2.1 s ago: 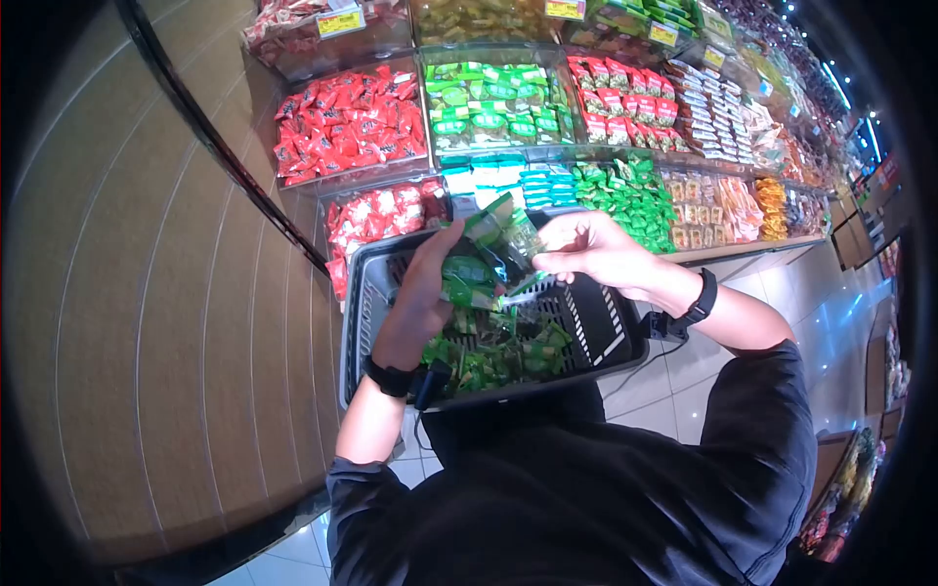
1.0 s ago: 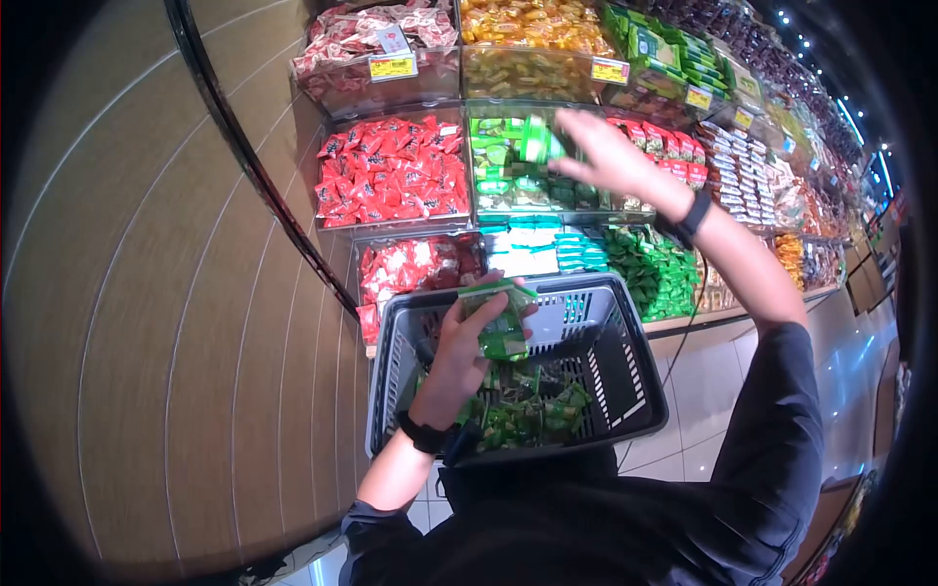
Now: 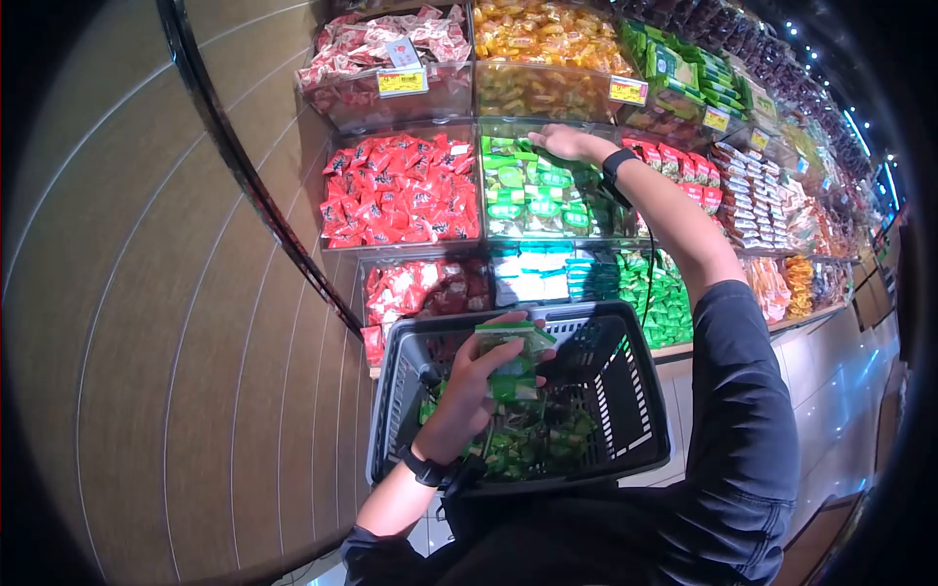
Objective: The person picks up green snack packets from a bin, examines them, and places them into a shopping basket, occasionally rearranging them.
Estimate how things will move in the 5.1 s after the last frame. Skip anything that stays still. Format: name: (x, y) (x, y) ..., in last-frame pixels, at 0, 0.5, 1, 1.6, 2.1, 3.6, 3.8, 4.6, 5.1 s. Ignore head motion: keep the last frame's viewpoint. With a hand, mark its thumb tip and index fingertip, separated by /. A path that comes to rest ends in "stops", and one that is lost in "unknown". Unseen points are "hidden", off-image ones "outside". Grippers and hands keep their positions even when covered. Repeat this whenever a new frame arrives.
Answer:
green snack packet: (511, 362) (509, 361) (511, 362) (498, 345) (534, 322) (587, 131) (580, 134) (573, 143) hidden
green snack packet: hidden hidden hidden hidden (496, 364) (532, 363) (535, 358) (536, 357) (540, 366)
left hand: (518, 344)/(522, 315) (515, 343)/(524, 315) (511, 343)/(524, 315) (480, 327)/(489, 290) (490, 325)/(494, 300) (532, 344)/(541, 327) (540, 351)/(545, 329) (551, 367)/(552, 338) (536, 351)/(553, 337)
right hand: (525, 134)/(539, 142) (508, 139)/(532, 138) (522, 129)/(544, 137) (538, 194)/(536, 209) (565, 330)/(571, 333) (614, 138)/(605, 126) (603, 139)/(583, 111) (585, 147)/(585, 147) (557, 121)/(572, 136)

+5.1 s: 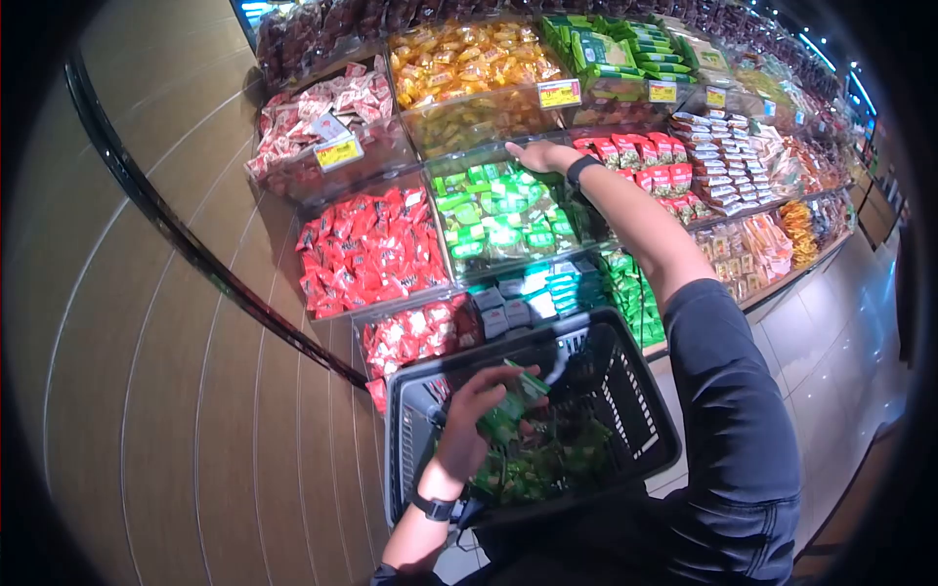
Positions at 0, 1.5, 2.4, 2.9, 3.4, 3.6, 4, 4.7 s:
green snack packet: (511, 401) (571, 370) (480, 168) (480, 175) (489, 177) hidden hidden hidden
left hand: (502, 389)/(521, 370) (556, 354)/(562, 351) (520, 354)/(546, 363) (522, 359)/(546, 372) (518, 358)/(545, 372) (519, 357)/(545, 369) (487, 348)/(488, 350) (497, 346)/(505, 335)
right hand: (500, 144)/(523, 152) (580, 396)/(607, 367) (490, 175)/(488, 161) (496, 169)/(482, 175) (511, 184)/(493, 172) (495, 188)/(477, 177) (527, 233)/(518, 228) (584, 354)/(583, 356)

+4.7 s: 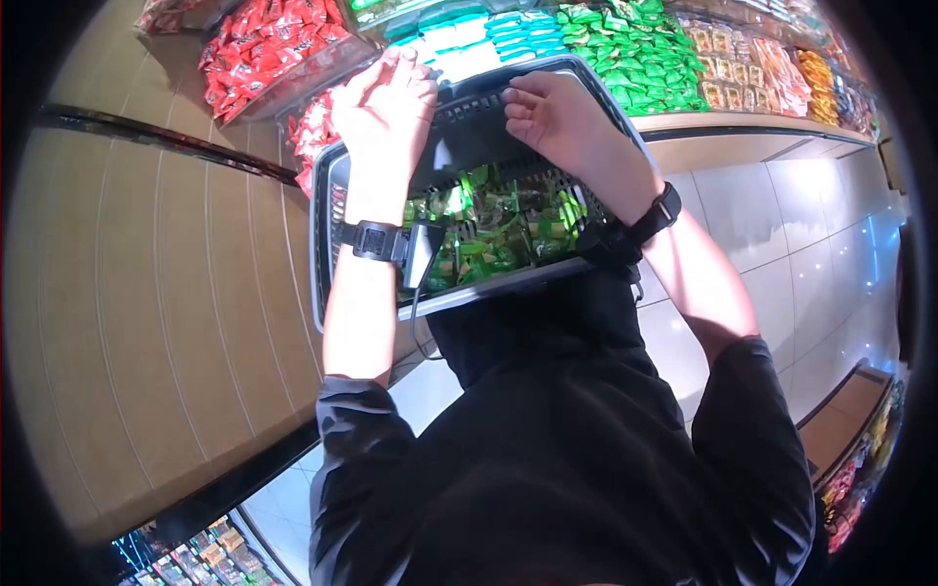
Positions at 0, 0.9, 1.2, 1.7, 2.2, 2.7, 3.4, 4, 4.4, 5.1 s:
green snack packet: hidden hidden hidden hidden hidden hidden (427, 55) (463, 59) (501, 66) (492, 50)
green snack packet: hidden hidden hidden hidden hidden hidden hidden (398, 62) (449, 84) (435, 66)
left hand: (376, 67)/(389, 54) (405, 72)/(422, 66) (417, 74)/(436, 66) (420, 70)/(440, 62) (327, 75)/(334, 62) (341, 71)/(347, 62) (334, 47)/(377, 34) (398, 43)/(452, 32) (509, 89)/(530, 70) (453, 51)/(514, 57)
right hand: (517, 83)/(517, 86) (491, 114)/(486, 122) (463, 135)/(468, 137) (474, 254)/(457, 248) (454, 237)/(453, 233) (434, 286)/(433, 281) (440, 55)/(447, 28) (491, 23)/(494, 29) (507, 12)/(502, 16) (512, 20)/(501, 22)

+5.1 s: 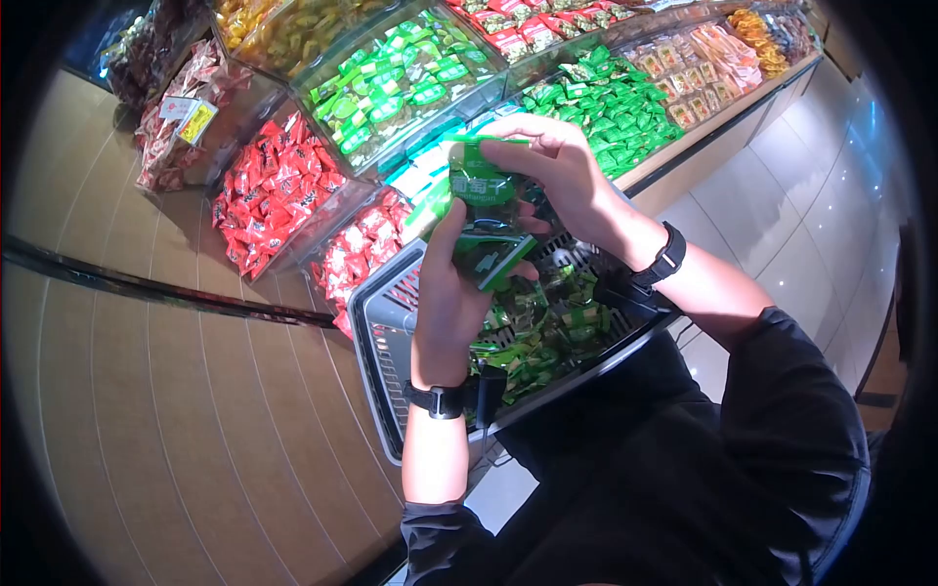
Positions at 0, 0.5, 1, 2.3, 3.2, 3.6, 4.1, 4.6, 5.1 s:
green snack packet: (485, 188) (483, 212) (470, 198) (486, 177) (471, 229) (394, 96) (384, 16) (387, 29) (388, 28)
green snack packet: (440, 217) (417, 232) (392, 243) (405, 237) (423, 233) (457, 238) (437, 246) (429, 249) (427, 248)
left hand: (451, 200)/(504, 184) (448, 215)/(453, 194) (457, 229)/(440, 194) (476, 226)/(431, 191) (437, 210)/(450, 205) (418, 202)/(468, 194) (418, 209)/(452, 211) (422, 217)/(449, 213) (422, 217)/(446, 208)
right hand: (493, 153)/(483, 156) (500, 165)/(486, 148) (489, 152)/(476, 147) (502, 142)/(505, 146) (484, 258)/(458, 217) (424, 117)/(408, 77) (407, 15)/(374, 9) (407, 20)/(382, 24) (403, 15)/(378, 18)

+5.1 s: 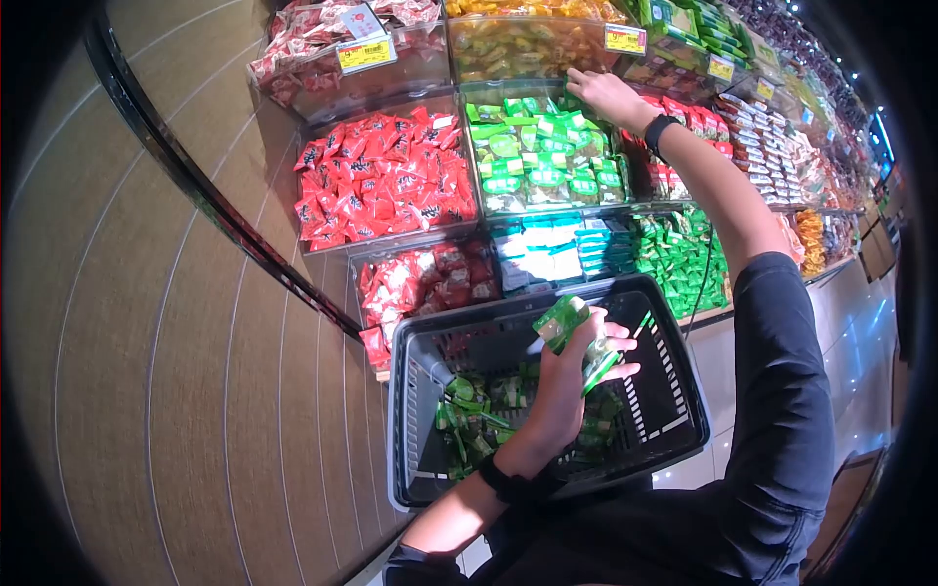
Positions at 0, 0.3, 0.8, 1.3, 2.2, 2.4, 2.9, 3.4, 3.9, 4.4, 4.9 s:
green snack packet: (579, 341) (580, 342) (587, 343) (607, 352) (656, 333) (607, 94) (533, 102) (526, 113) hidden hidden hidden
left hand: (596, 317)/(604, 314) (597, 323)/(604, 314) (606, 325)/(614, 314) (595, 308)/(635, 319) (627, 322)/(654, 300) (635, 341)/(640, 341) (640, 372)/(641, 361) (640, 369)/(648, 365) (514, 295)/(519, 292) (497, 289)/(504, 285) (507, 292)/(517, 279)
right hand: (590, 97)/(571, 85) (591, 112)/(584, 107) (584, 121)/(570, 113) (660, 132)/(647, 123) (680, 326)/(676, 322) (638, 95)/(641, 85) (545, 89)/(543, 88) (528, 111)/(534, 113) (591, 316)/(587, 299) (599, 439)/(566, 381) (588, 453)/(575, 405)

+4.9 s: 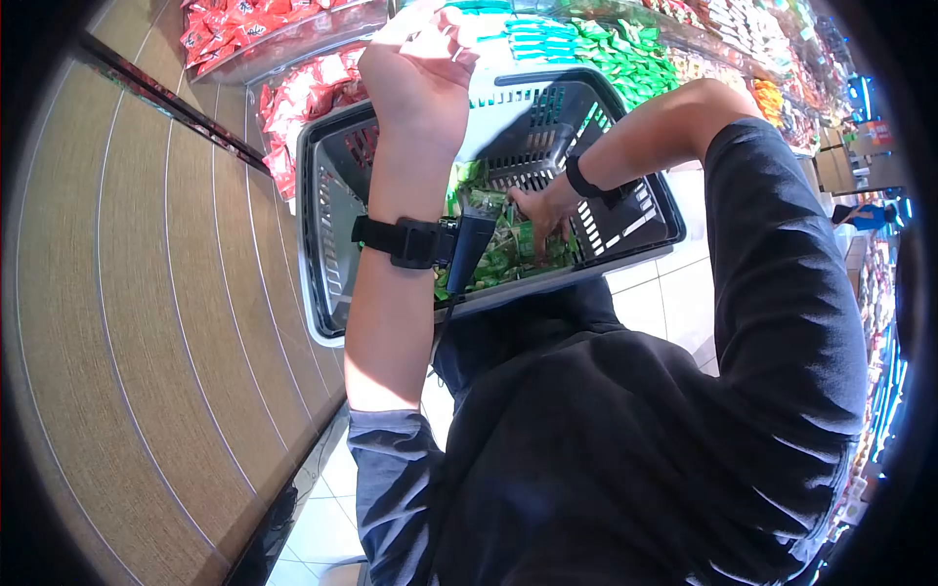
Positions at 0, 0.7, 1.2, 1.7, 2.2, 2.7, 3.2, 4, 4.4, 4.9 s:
bunch of green snack packets: hidden (529, 150) (535, 53) (540, 59) (560, 61) (531, 44) (490, 27) (480, 18) (483, 8) (482, 7)
green snack packet: hidden hidden (557, 14) (589, 25) (599, 35) (603, 11) (523, 37) (530, 31) (557, 35) (557, 45)
left hand: (416, 19)/(428, 7) (401, 30)/(421, 23) outside (510, 7)/(562, 18) (580, 66)/(567, 23) (550, 48)/(535, 19) (439, 28)/(505, 8) (445, 27)/(486, 1) (507, 42)/(499, 11) (505, 45)/(500, 13)
right hand: (539, 262)/(517, 211) (560, 156)/(530, 150) (544, 37)/outside (612, 21)/(610, 12) (621, 21)/(609, 9) (598, 23)/outside (546, 84)/(545, 67) (593, 56)/(600, 47) (609, 41)/(625, 39) (606, 56)/(604, 22)

